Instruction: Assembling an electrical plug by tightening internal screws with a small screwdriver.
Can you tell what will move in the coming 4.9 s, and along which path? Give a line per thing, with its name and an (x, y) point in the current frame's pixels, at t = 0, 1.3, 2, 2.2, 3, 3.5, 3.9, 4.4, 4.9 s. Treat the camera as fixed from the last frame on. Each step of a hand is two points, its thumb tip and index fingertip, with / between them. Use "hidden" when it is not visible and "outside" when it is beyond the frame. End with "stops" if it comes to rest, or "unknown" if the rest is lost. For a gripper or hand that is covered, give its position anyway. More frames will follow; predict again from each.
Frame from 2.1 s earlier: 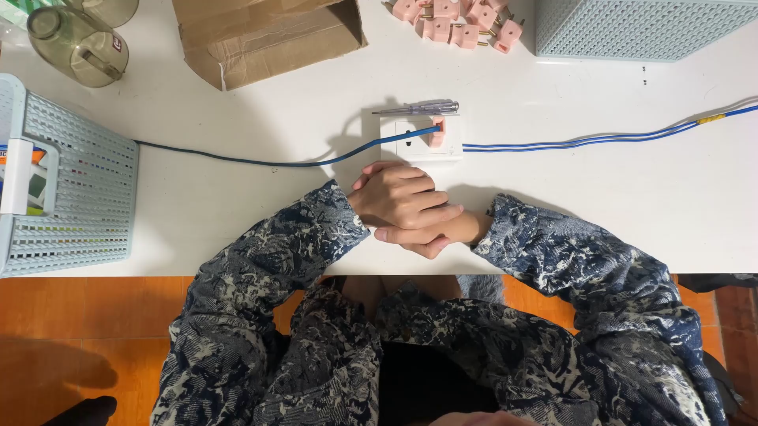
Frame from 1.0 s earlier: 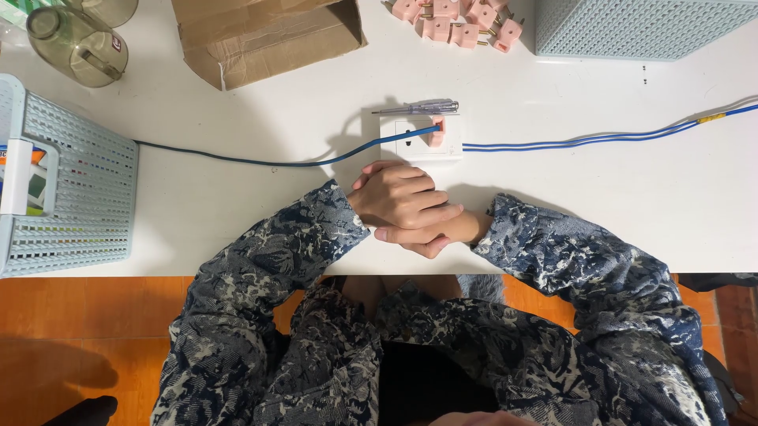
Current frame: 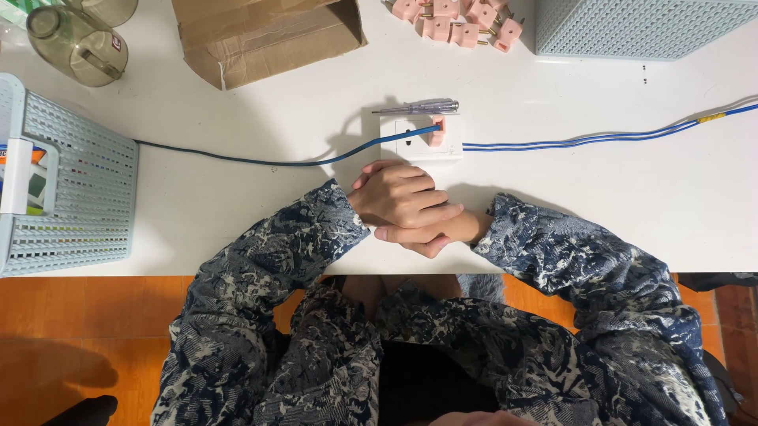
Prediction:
right hand: (430, 169)/(452, 180) (396, 131)/(424, 136) (419, 168)/(440, 169) (421, 171)/(442, 171) (416, 179)/(435, 175) (417, 171)/(435, 165) (400, 180)/(418, 172) (394, 180)/(411, 171) (390, 182)/(405, 171)

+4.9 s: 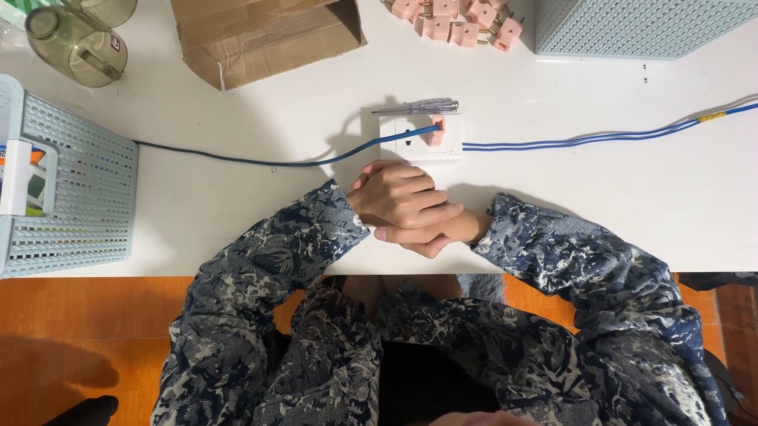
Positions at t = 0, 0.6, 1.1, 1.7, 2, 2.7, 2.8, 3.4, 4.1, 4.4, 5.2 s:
left hand: (442, 239)/(456, 209) (438, 232)/(450, 207) (443, 237)/(456, 209) (439, 231)/(450, 206) (444, 236)/(457, 207) (446, 240)/(459, 209) (446, 238)/(459, 208) (474, 238)/(485, 211) (448, 241)/(459, 210) (449, 241)/(458, 210) (449, 244)/(450, 214)
right hand: (389, 180)/(404, 169) (387, 187)/(400, 175) (381, 185)/(392, 171) (374, 197)/(384, 181) (361, 206)/(370, 190) (349, 216)/(356, 198) (347, 216)/(353, 198) (349, 220)/(353, 202) (348, 227)/(350, 208) (346, 234)/(346, 215) (279, 208)/(276, 183)

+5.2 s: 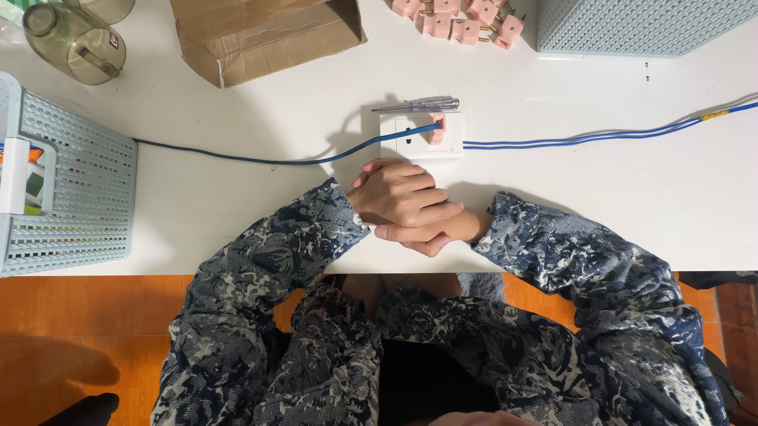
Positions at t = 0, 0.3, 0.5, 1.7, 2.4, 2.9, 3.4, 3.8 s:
pink plug with blue cable: (436, 129) (436, 129) (436, 129) (439, 123) (436, 130) (396, 55) (409, 73) (423, 76)
white socket box: (420, 135) (420, 135) (420, 135) (422, 133) (429, 129) (476, 55) (473, 57) (469, 55)
left hand: (446, 239)/(448, 209) (442, 232)/(447, 204) (446, 238)/(453, 200) (406, 153)/(405, 108) (418, 129)/(401, 115) (357, 74)/(359, 68) (375, 86)/(376, 80) (386, 87)/(384, 81)
right hand: (276, 203)/(273, 178) (269, 206)/(263, 181) (270, 211)/(264, 187) (433, 123)/(431, 114) (435, 164)/(436, 82) (469, 93)/(484, 37) (443, 93)/(452, 32) (420, 91)/(421, 66)

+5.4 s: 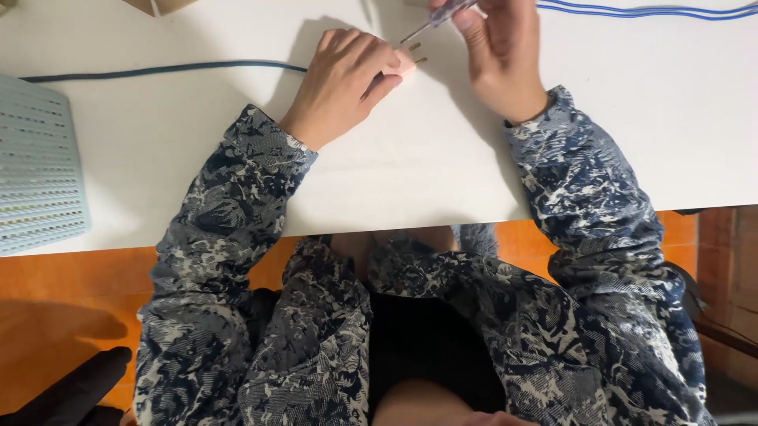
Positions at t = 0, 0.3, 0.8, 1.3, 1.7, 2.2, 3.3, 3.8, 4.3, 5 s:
pink plug with blue cable: (403, 62) (402, 77) (407, 81) (406, 82) (407, 82) (405, 88) (406, 88) (401, 102) (396, 101) (401, 95)
small clear-handled screwdriver: (438, 17) (433, 40) (419, 53) (417, 53) (415, 57) (415, 68) (414, 65) (405, 78) (409, 77) (414, 75)
left hand: (398, 76)/(391, 70) (401, 86)/(408, 64) (407, 96)/(401, 83) (412, 103)/(402, 79) (411, 103)/(404, 82) (406, 102)/(402, 86) (412, 108)/(398, 91) (408, 116)/(396, 103) (403, 116)/(388, 103) (409, 110)/(394, 93)
right hand: (461, 11)/outside (450, 37)/(440, 15) (440, 51)/(416, 26) (427, 60)/(421, 25) (424, 49)/(405, 27) (404, 74)/(400, 53) (415, 68)/(414, 40) (415, 89)/(409, 64) (416, 82)/(405, 57) (406, 76)/(403, 46)

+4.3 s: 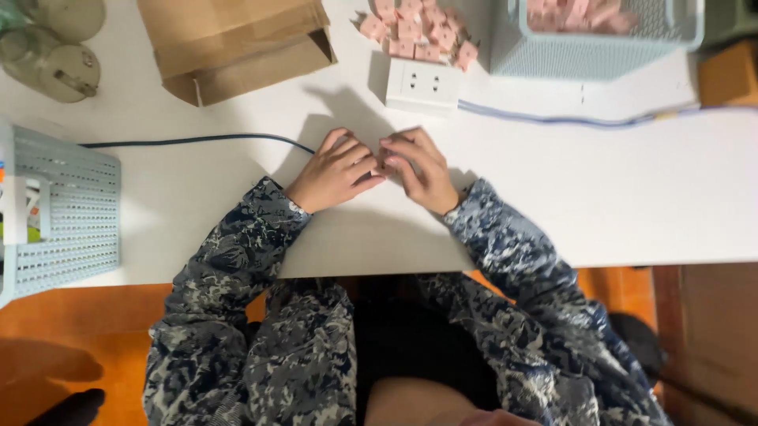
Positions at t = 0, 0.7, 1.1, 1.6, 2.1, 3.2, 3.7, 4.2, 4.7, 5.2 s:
pink plug with blue cable: (379, 167) (383, 163) (383, 163) (383, 162) (383, 161) (385, 162) (387, 161) (387, 155) (368, 139) (344, 119)
small clear-handled screwdriver: (386, 155) (391, 151) (390, 153) (385, 154) (387, 155) (390, 159) (392, 154) (451, 126) (431, 154) (425, 162)
left hand: (384, 178)/(372, 168) (389, 174)/(377, 161) (392, 174)/(377, 162) (383, 171)/(371, 158) (385, 168)/(378, 155) (385, 172)/(378, 159) (386, 172)/(377, 158) (378, 153)/(387, 135) (359, 123)/(364, 111) (323, 104)/(337, 95)
right hand: (392, 158)/(384, 141) (384, 153)/(382, 133) (383, 155)/(381, 139) (389, 158)/(375, 134) (381, 159)/(374, 139) (385, 163)/(382, 141) (392, 153)/(388, 138) (443, 125)/(441, 107) (428, 147)/(400, 144) (424, 157)/(389, 142)

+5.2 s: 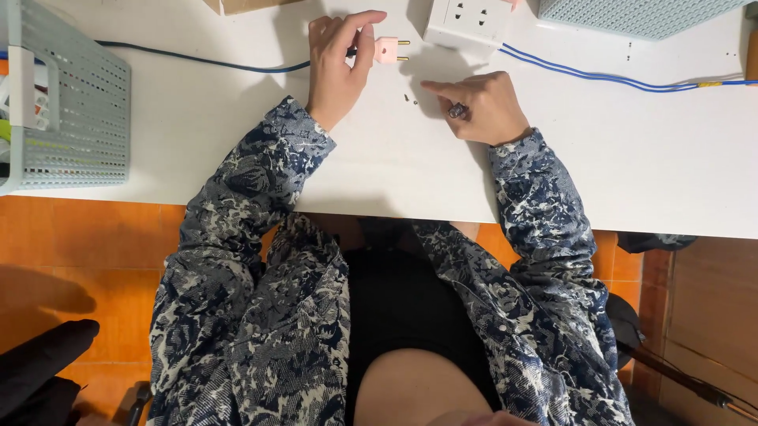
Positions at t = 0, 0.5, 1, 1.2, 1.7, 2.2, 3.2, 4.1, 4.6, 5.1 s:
pink plug with blue cable: (386, 50) (387, 49) (388, 50) (391, 50) (391, 52) (402, 72) (414, 96) stops
small clear-handled screwdriver: (458, 111) (461, 107) (454, 119) (449, 125) (440, 113) (448, 91) (446, 103) (476, 75) hidden hidden
pink plug cover: hidden hidden hidden hidden hidden hidden (416, 95) (444, 72) hidden hidden
left hand: (365, 29)/(382, 21) (368, 27)/(383, 21) (363, 35)/(361, 51) (366, 33)/(362, 50) (367, 31)/(362, 53) (387, 44)/(402, 38) (408, 109)/(419, 73) (420, 104)/(418, 92) stops
right hand: (458, 106)/(424, 85) (467, 100)/(426, 81) (448, 112)/(420, 105) (440, 114)/(415, 116) (440, 100)/(406, 91) (410, 86)/(420, 47) (419, 109)/(423, 86) (459, 70)/(474, 90) unknown

